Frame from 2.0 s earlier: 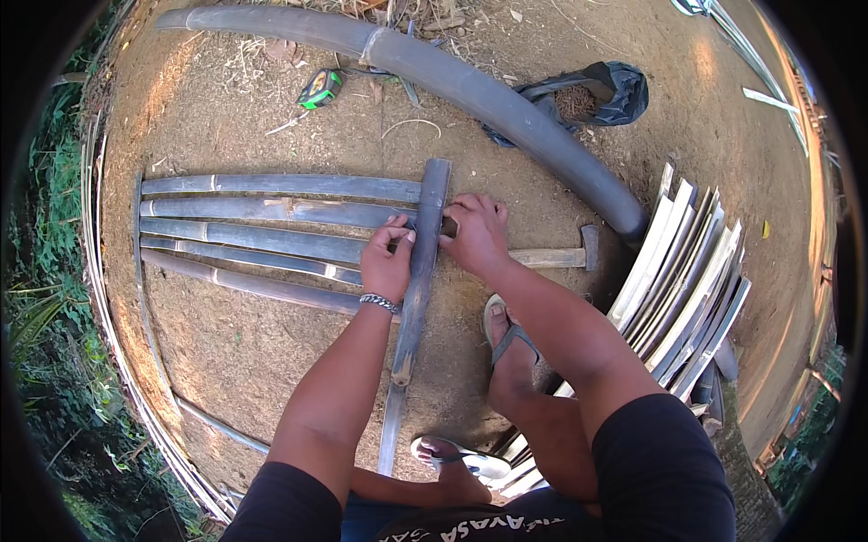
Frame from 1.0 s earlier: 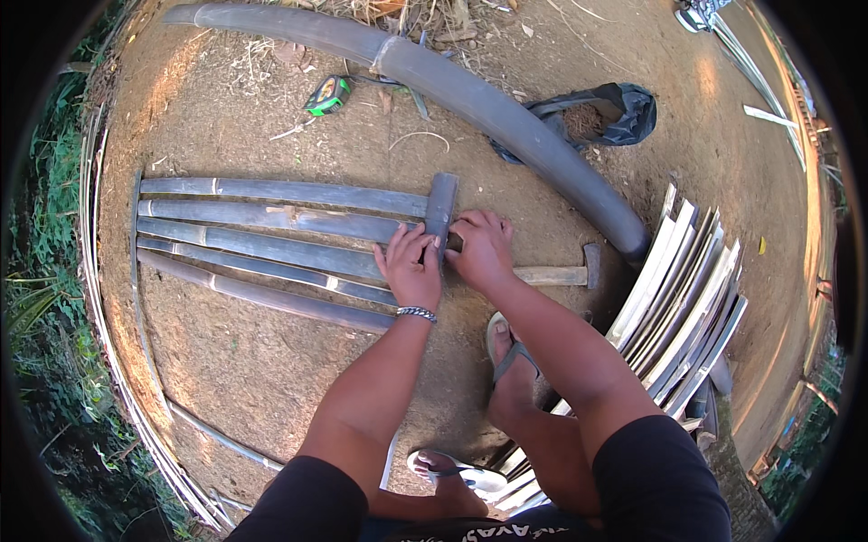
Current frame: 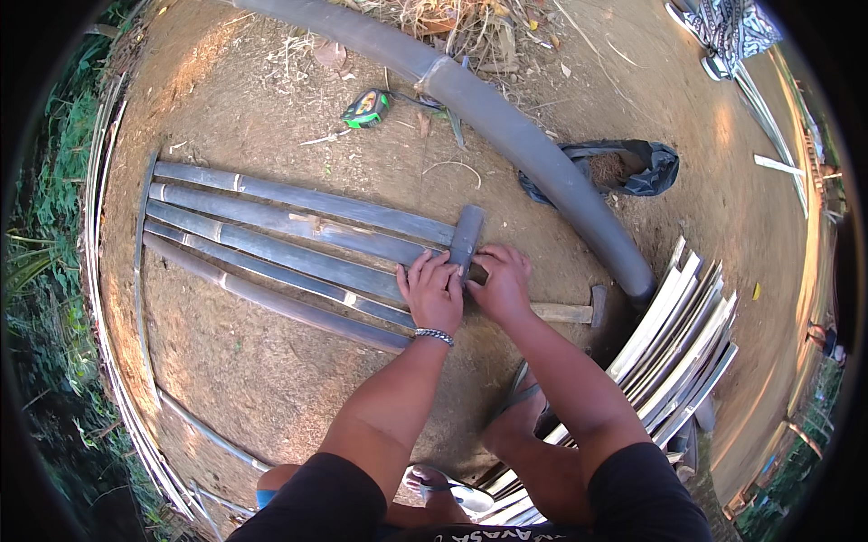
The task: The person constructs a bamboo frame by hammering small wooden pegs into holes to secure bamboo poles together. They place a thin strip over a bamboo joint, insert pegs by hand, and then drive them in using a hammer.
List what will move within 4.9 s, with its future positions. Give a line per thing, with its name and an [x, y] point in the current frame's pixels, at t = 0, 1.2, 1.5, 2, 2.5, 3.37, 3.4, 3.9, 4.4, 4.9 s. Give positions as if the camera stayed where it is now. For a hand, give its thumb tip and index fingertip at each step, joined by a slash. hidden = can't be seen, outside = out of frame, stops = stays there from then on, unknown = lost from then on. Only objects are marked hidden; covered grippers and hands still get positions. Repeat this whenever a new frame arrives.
wooden-handled hatchet hammer: [574, 313] [563, 348] [566, 350] [543, 324] [493, 291] [493, 289] [493, 290] [500, 249] [493, 207] [496, 206]
left hand: [456, 272]/[455, 271] [453, 272]/[452, 269] [450, 273]/[450, 269] [451, 272]/[450, 269] [457, 275]/[455, 272] [455, 274]/[452, 275] [454, 274]/[452, 275] [454, 273]/[452, 272] [452, 276]/[416, 247] [452, 278]/[417, 248]
right hand: [469, 285]/[473, 260] [576, 368]/[566, 354] [571, 388]/[579, 345] [547, 371]/[556, 350] [516, 331]/[516, 301] [519, 330]/[515, 298] [519, 330]/[515, 298] [499, 294]/[512, 259] [463, 248]/[500, 219] [466, 251]/[501, 219]

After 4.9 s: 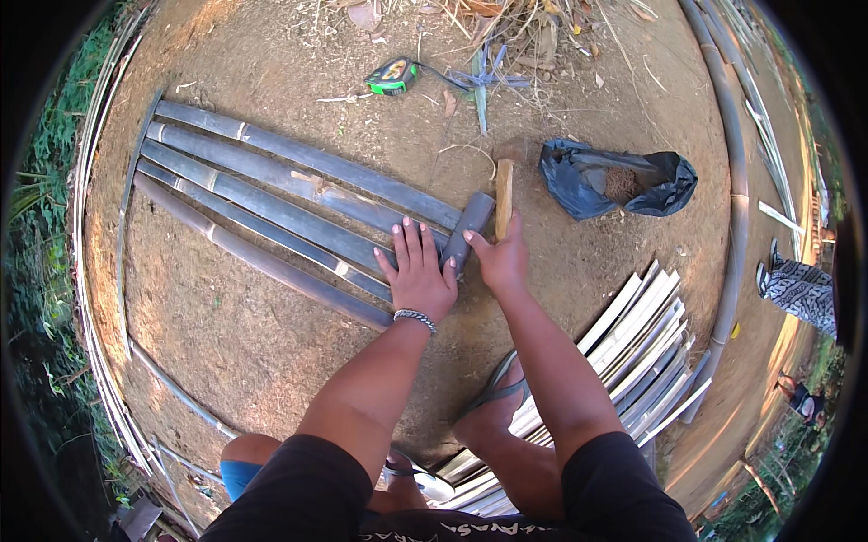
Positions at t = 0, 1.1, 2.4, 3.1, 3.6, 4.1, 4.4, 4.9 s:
wooden-handled hatchet hammer: [505, 198] [515, 291] [521, 313] [513, 313] [517, 274] [498, 285] [502, 299] [502, 267]
right hand: [466, 237]/[507, 212] [518, 321]/[521, 290] [522, 322]/[524, 296] [526, 316]/[520, 289] [530, 306]/[528, 276] [528, 316]/[519, 286] [526, 314]/[521, 287] [529, 306]/[523, 274]

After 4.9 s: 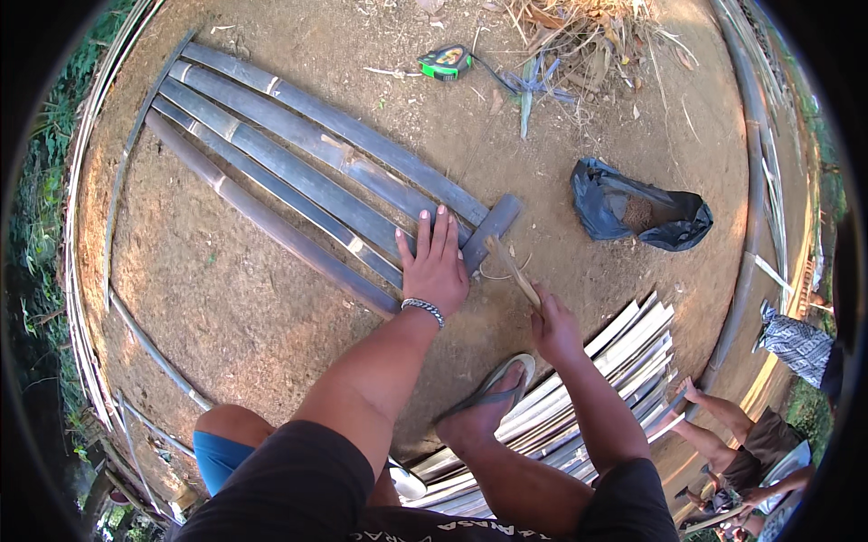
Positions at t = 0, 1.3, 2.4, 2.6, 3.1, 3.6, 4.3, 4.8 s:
wooden-handled hatchet hammer: [517, 274] [504, 280] [575, 307] stops
right hand: [532, 316]/[533, 284] [523, 320]/[522, 293] [565, 339]/[583, 309] [603, 255]/[614, 241] [623, 214]/[625, 215] [560, 253]/[564, 248] [448, 294]/[458, 281] [449, 291]/[459, 279]

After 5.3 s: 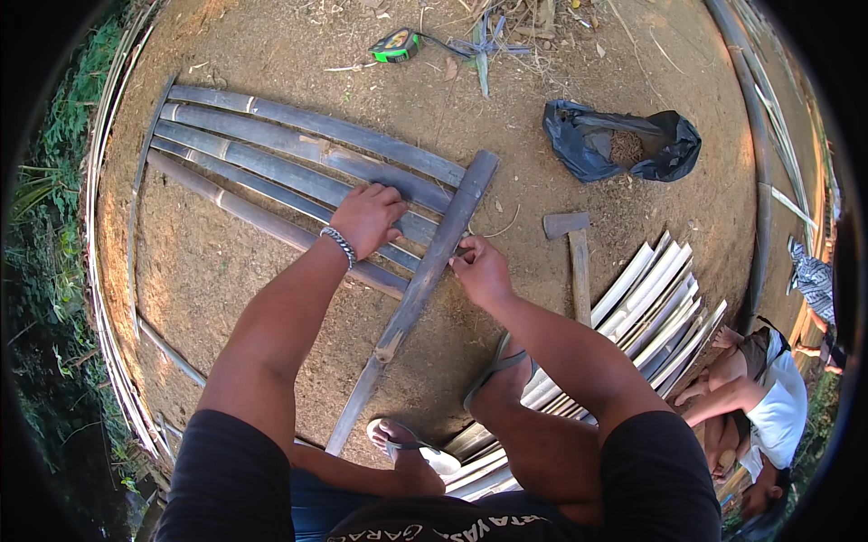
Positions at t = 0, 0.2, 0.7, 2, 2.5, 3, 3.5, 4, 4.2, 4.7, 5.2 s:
wooden-handled hatchet hammer: [578, 257] [578, 257] [578, 257] [578, 257] [578, 257] [578, 257] [525, 277] [477, 264] [489, 276] [489, 265] [482, 219]
small nail peg: [452, 257] [463, 267] [459, 278] [453, 251] [453, 250] [455, 248] [455, 247] [458, 247] [459, 247] hidden hidden
left hand: [395, 236]/[404, 207] [406, 243]/[409, 210] [457, 288]/[452, 278] [448, 250]/[446, 246] [447, 251]/[446, 247] [449, 252]/[446, 247] [448, 251]/[447, 245] [442, 260]/[447, 246] [447, 254]/[449, 245] [449, 255]/[450, 248] [448, 255]/[432, 228]
right hand: [452, 261]/[461, 247] [460, 269]/[464, 262] [462, 276]/[460, 278] [524, 285]/[524, 279] [560, 279]/[568, 263] [576, 290]/[593, 254] [529, 308]/[528, 270] [509, 297]/[501, 268] [514, 304]/[506, 275] [515, 295]/[510, 267] [499, 248]/[502, 224]

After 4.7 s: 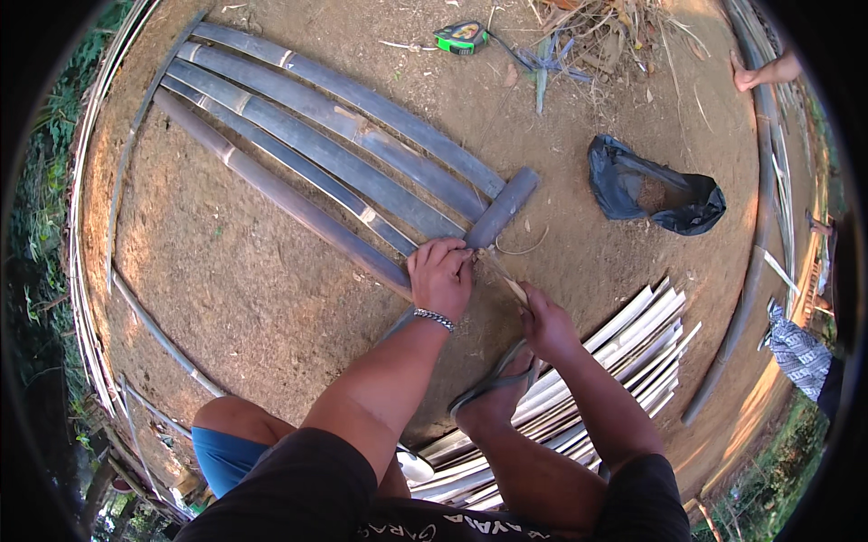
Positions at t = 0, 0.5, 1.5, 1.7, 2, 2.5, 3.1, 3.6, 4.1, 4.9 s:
wooden-handled hatchet hammer: [509, 280] [508, 231] [516, 235] [521, 249] [500, 278] [510, 281] [501, 229] [493, 219] [516, 255] [504, 280]
left hand: [464, 260]/[467, 254] [463, 260]/[454, 231] [451, 278]/[482, 214] unknown
right hand: [521, 311]/[521, 283] [513, 262]/[520, 239] [519, 266]/[523, 244] [524, 280]/[530, 251] [516, 312]/[517, 281] [521, 318]/[523, 286] [480, 268]/[498, 253] [473, 249]/[484, 243] [509, 282]/[517, 264] [519, 308]/[523, 285]

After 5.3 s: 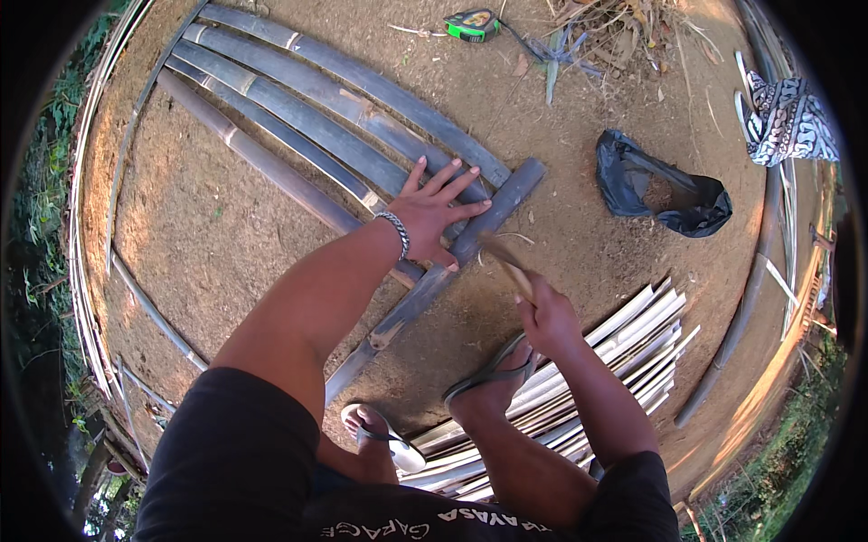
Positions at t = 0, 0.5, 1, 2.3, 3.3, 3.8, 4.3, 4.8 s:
wooden-handled hatchet hammer: [511, 268] [513, 269] [550, 275] [519, 265] [556, 282] [497, 300] [479, 299] [483, 304]
right hand: [520, 299]/[524, 275] [522, 299]/[524, 275] [530, 297]/[536, 269] [522, 297]/[527, 270] [530, 299]/[530, 300] [472, 304]/[470, 302] [460, 305]/[459, 299] [460, 301]/[457, 299]

